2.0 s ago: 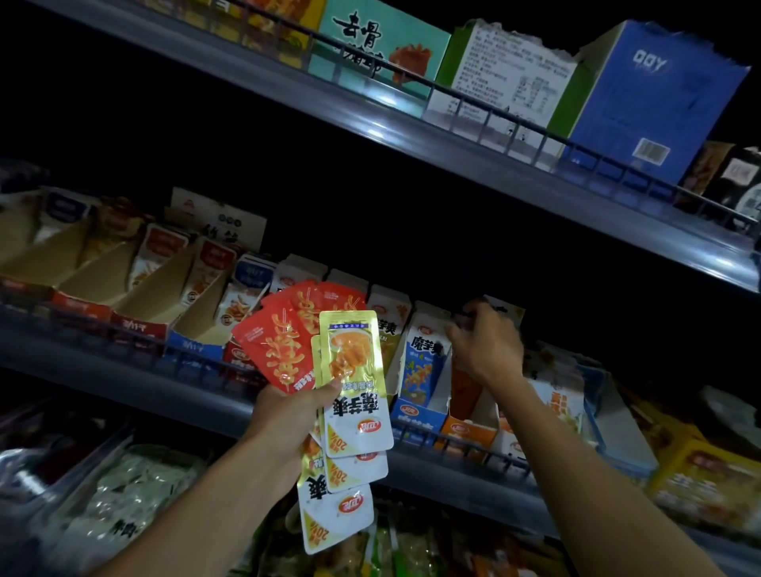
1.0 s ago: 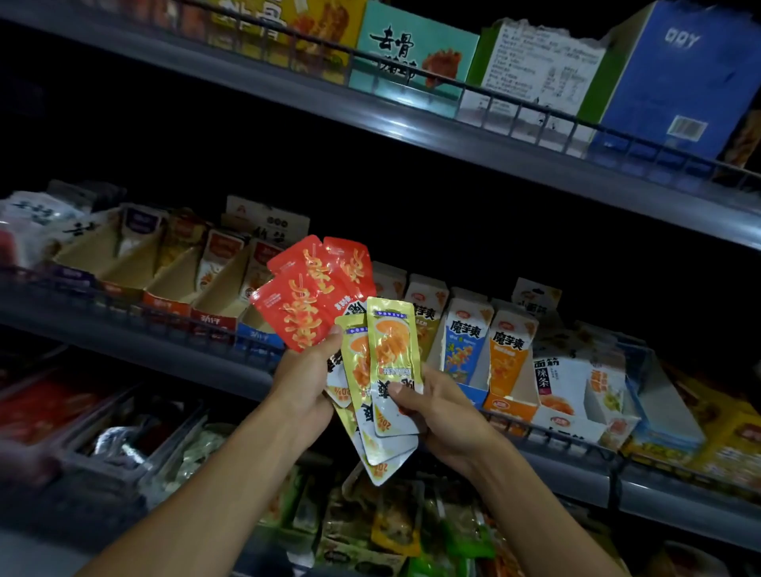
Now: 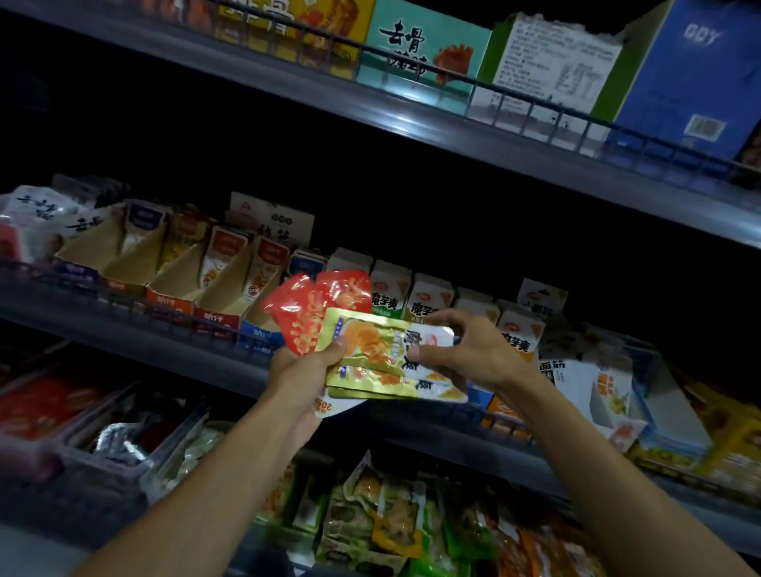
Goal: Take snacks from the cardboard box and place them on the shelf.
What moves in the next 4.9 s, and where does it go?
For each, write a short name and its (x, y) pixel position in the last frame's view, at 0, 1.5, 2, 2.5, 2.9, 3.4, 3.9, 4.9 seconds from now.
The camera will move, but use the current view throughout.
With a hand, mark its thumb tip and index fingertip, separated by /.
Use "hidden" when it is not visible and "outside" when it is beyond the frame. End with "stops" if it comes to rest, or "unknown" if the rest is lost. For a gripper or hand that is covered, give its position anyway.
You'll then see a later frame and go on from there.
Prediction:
yellow snack packets: (390, 357) (426, 335) (426, 329) (424, 330) (417, 344) stops
red snack packets: (315, 307) (343, 321) (329, 338) (331, 347) (342, 357) (352, 399) (353, 378) (367, 307)
left hand: (349, 346)/(344, 346) (349, 317)/(349, 316) (337, 333)/(339, 336) (342, 346)/(345, 344) (354, 358)/(359, 356) (347, 375)/(310, 307) (340, 346)/(333, 347) (322, 337)/(311, 310)
right hand: (406, 351)/(422, 320) (427, 329)/(443, 293) (435, 314)/(444, 282) (434, 311)/(445, 283) (364, 319)/(358, 319) (344, 356)/(338, 339) (369, 397)/(352, 340) (385, 300)/(399, 282)

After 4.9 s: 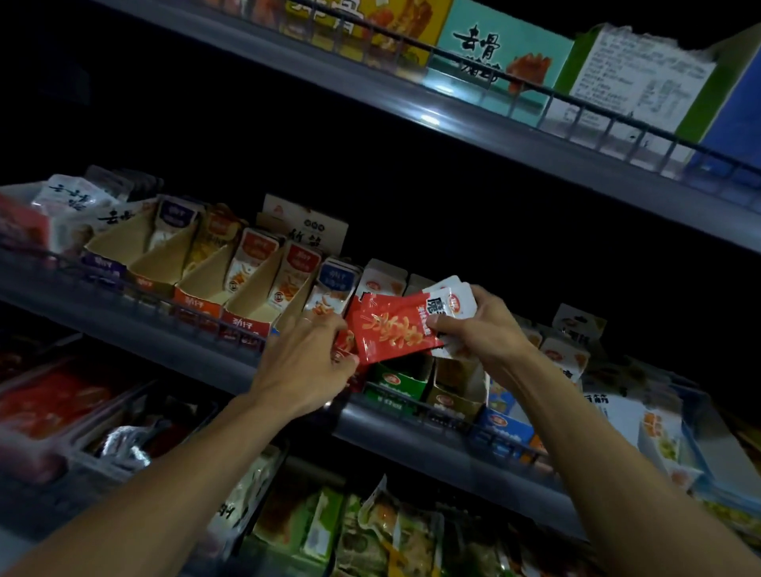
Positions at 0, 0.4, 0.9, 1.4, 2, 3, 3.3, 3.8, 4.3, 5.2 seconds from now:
red snack packets: (407, 324) (378, 310) (367, 319) (368, 316) (360, 317) hidden hidden hidden hidden hidden
left hand: (361, 353)/(349, 323) (350, 358)/(342, 336) (346, 357)/(342, 334) (345, 357)/(341, 333) (317, 347)/(313, 330) outside outside outside outside outside
right hand: (428, 318)/(442, 300) (386, 286)/(401, 258) (367, 320)/(383, 287) (367, 315)/(390, 282) (362, 299)/(383, 266) outside outside outside outside outside

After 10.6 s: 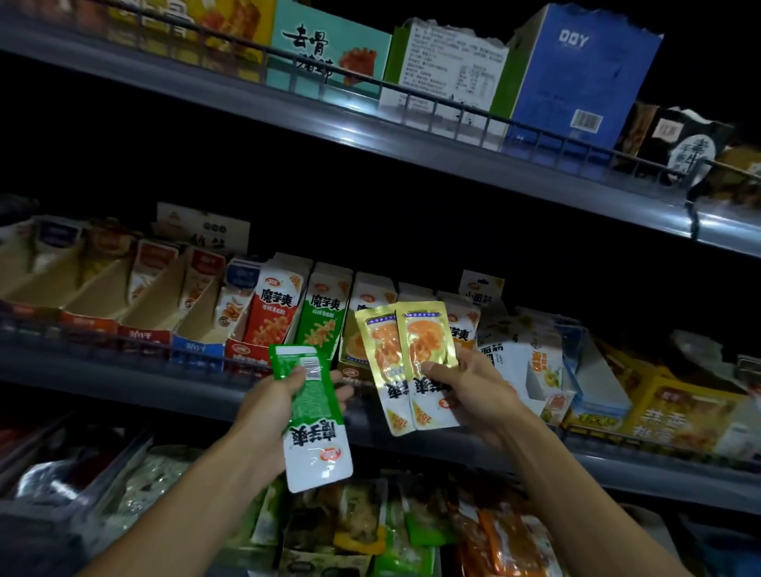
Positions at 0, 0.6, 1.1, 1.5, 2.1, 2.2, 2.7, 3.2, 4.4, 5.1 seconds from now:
pair of yellow snack packets: (410, 364) (376, 397) (386, 375) (403, 329) (371, 332) (370, 327) (367, 327) (352, 328) stops
green snack packet: (309, 414) (319, 407) (324, 422) (310, 396) (300, 381) (294, 386) (295, 392) (299, 367) (330, 295) (315, 315)
left hand: (307, 373)/(327, 372) (355, 380)/(338, 378) (376, 391)/(344, 386) (328, 351)/(332, 361) (307, 338)/(308, 343) (306, 345)/(306, 346) (295, 357)/(292, 354) (289, 345)/(284, 338) (301, 340)/(288, 324) (303, 352)/(297, 335)
right hand: (420, 362)/(417, 359) (393, 403)/(393, 382) (420, 353)/(415, 354) (426, 324)/(429, 323) (375, 324)/(387, 305) (376, 316)/(389, 302) (377, 314)/(387, 280) (329, 367)/(330, 351) (358, 261)/(360, 263) (327, 300)/(335, 272)

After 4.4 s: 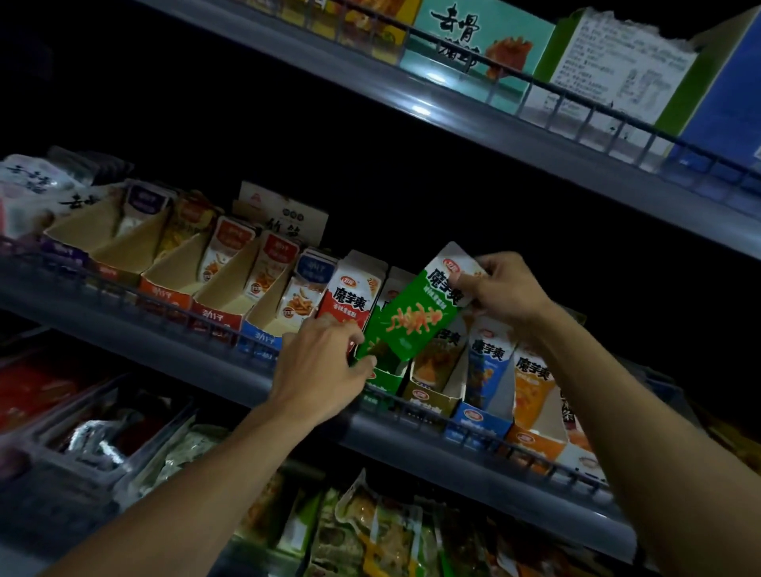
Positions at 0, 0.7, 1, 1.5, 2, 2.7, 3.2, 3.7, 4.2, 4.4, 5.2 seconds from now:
green snack packet: (421, 309) (394, 325) stops
left hand: (380, 353)/(366, 331) (375, 364)/(369, 343) (375, 363)/(367, 345) (348, 346)/(346, 335) (48, 458)/(23, 449) outside outside outside outside outside outside
right hand: (451, 275)/(450, 277) (400, 309)/(411, 280) (399, 310)/(409, 279) (391, 291)/(405, 270) (138, 348)/(162, 327) outside outside outside outside outside outside

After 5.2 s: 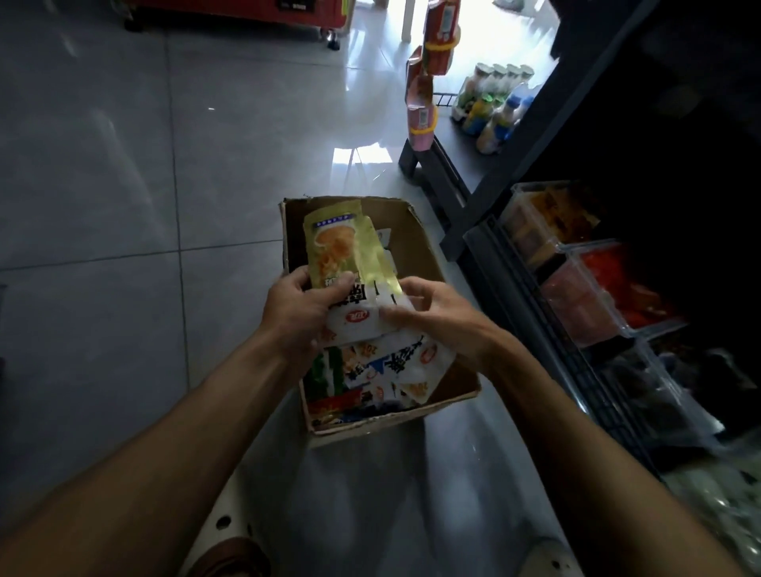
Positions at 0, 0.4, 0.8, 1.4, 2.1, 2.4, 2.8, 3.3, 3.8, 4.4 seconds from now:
yellow snack packets: (348, 271) (507, 307) outside outside hidden hidden hidden hidden hidden hidden
blue snack packets: (398, 360) (549, 395) outside outside hidden hidden hidden hidden hidden hidden
left hand: (353, 275)/(347, 271) (530, 312)/(520, 313) outside outside unknown
right hand: (383, 310)/(377, 298) (580, 346)/(551, 326) outside outside unknown

